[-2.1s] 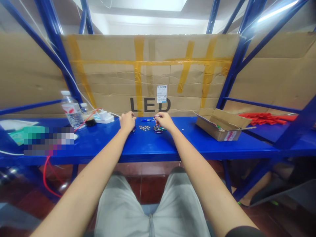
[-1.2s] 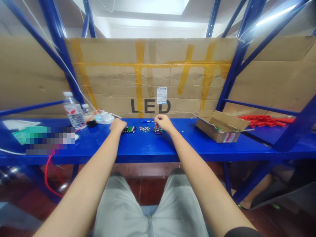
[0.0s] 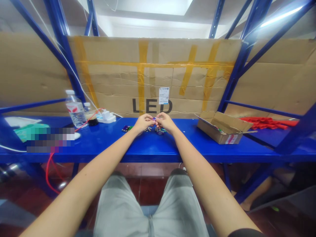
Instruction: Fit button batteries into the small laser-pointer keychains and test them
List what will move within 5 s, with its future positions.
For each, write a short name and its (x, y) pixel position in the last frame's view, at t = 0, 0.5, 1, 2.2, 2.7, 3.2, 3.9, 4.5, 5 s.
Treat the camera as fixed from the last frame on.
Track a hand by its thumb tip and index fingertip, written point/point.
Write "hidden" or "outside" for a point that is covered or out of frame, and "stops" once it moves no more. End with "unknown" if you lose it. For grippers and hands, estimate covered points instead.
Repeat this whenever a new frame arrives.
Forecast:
left hand: (157, 122)/(153, 119) (156, 121)/(154, 119) (153, 120)/(152, 120) (155, 127)/(155, 129) (146, 120)/(148, 119) (149, 114)/(149, 115) (148, 122)/(147, 121) (147, 121)/(148, 124) (148, 120)/(146, 126)
right hand: (154, 118)/(157, 117) (157, 119)/(157, 119) (156, 123)/(156, 121) (168, 124)/(168, 123) unknown

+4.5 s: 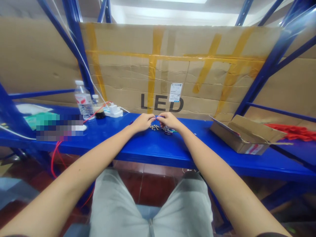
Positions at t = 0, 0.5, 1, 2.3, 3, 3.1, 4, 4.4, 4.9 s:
blue laser-pointer keychain: (156, 118) (157, 119) (157, 114) (155, 117) (154, 118) (153, 118) (151, 119) (142, 108) (127, 123)
keychain end cap with clip: (159, 118) (160, 120) (160, 115) (163, 119) (164, 123) stops
left hand: (155, 119)/(156, 122) (157, 118)/(154, 124) (157, 116)/(153, 121) (158, 117)/(158, 119) (154, 120)/(156, 121) (153, 120)/(155, 121) (147, 120)/(150, 122) (141, 112)/(143, 110) (132, 122)/(131, 122)
right hand: (156, 118)/(159, 122) (159, 119)/(161, 124) (157, 118)/(160, 121) (163, 121)/(161, 121) stops

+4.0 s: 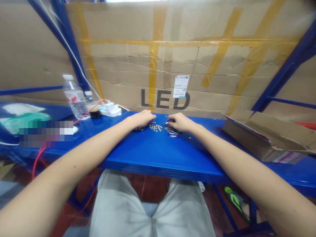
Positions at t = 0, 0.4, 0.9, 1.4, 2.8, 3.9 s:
blue laser-pointer keychain: (152, 118) (142, 106) (125, 123) hidden (129, 123) (129, 123)
blue laser-pointer barrel: hidden (129, 125) (129, 125) (131, 123) (161, 118) (162, 118)
left hand: (148, 120)/(151, 122) (140, 110)/(142, 108) (130, 122)/(130, 122) (135, 115)/(133, 117) (160, 121)/(161, 120) (162, 121)/(162, 119)
right hand: (168, 123)/(166, 123) (168, 121)/(166, 121) (168, 122)/(166, 123) (166, 121)/(166, 124) (162, 121)/(162, 124) (162, 120)/(166, 116)

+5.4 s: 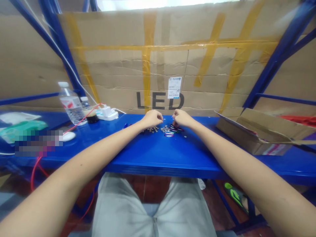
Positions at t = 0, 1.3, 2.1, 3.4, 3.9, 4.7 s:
blue laser-pointer barrel: (161, 118) (126, 119) hidden hidden hidden (130, 122)
purple laser-pointer barrel: (131, 128) (131, 128) (130, 125) (155, 114) (155, 115) (161, 120)
left hand: (162, 121)/(163, 122) (129, 117)/(126, 119) (134, 123)/(131, 123) (157, 118)/(157, 112) (157, 122)/(157, 116) (166, 123)/(159, 123)
right hand: (174, 117)/(172, 118) (176, 118)/(175, 121) (174, 121)/(170, 122) (166, 118)/(161, 121) (165, 122)/(161, 123) (162, 124)/(160, 124)

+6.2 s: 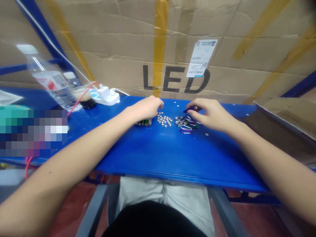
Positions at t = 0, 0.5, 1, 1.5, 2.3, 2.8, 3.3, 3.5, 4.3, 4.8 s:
purple laser-pointer barrel: (189, 110) (185, 113) (183, 117) (184, 111) (173, 120) (173, 122) (172, 121) (171, 122) (174, 119) (173, 126)
silver button battery: hidden hidden hidden (157, 114) (173, 117) (174, 119) (173, 117) (174, 117) (175, 114) (174, 122)
left hand: (155, 111)/(161, 111) (157, 110)/(162, 111) (158, 113)/(162, 115) (154, 113)/(156, 115) (170, 118)/(175, 117) (171, 121)/(176, 121) (169, 119)/(175, 118) (166, 114)/(171, 114) (165, 114)/(175, 114) (157, 113)/(161, 113)
right hand: (189, 111)/(185, 111) (190, 115)/(181, 114) (190, 117)/(183, 117) (188, 113)/(179, 114) (174, 124)/(170, 122) (173, 125)/(170, 124) (173, 126)/(168, 126) (175, 125)/(167, 126) (174, 122)/(173, 122) (173, 127)/(171, 126)

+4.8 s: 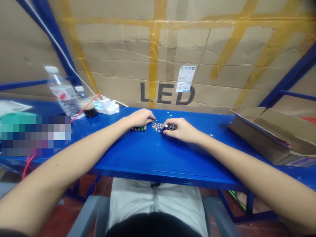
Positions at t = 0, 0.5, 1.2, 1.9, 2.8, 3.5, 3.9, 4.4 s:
purple laser-pointer barrel: (164, 130) (163, 129) (170, 119) (170, 119) (169, 120) (166, 125) stops
silver button battery: (154, 122) (152, 121) (170, 113) (170, 116) (169, 118) (166, 121) stops
left hand: (152, 120)/(156, 121) (149, 121)/(151, 122) (167, 119)/(174, 113) (168, 118)/(174, 118) (168, 119)/(169, 120) (153, 118)/(157, 119) (153, 120)/(155, 122) (151, 121)/(149, 121)
right hand: (165, 131)/(163, 130) (164, 131)/(162, 130) (171, 122)/(168, 120) (171, 122)/(169, 121) (170, 122)/(169, 121) (165, 128)/(166, 128) stops

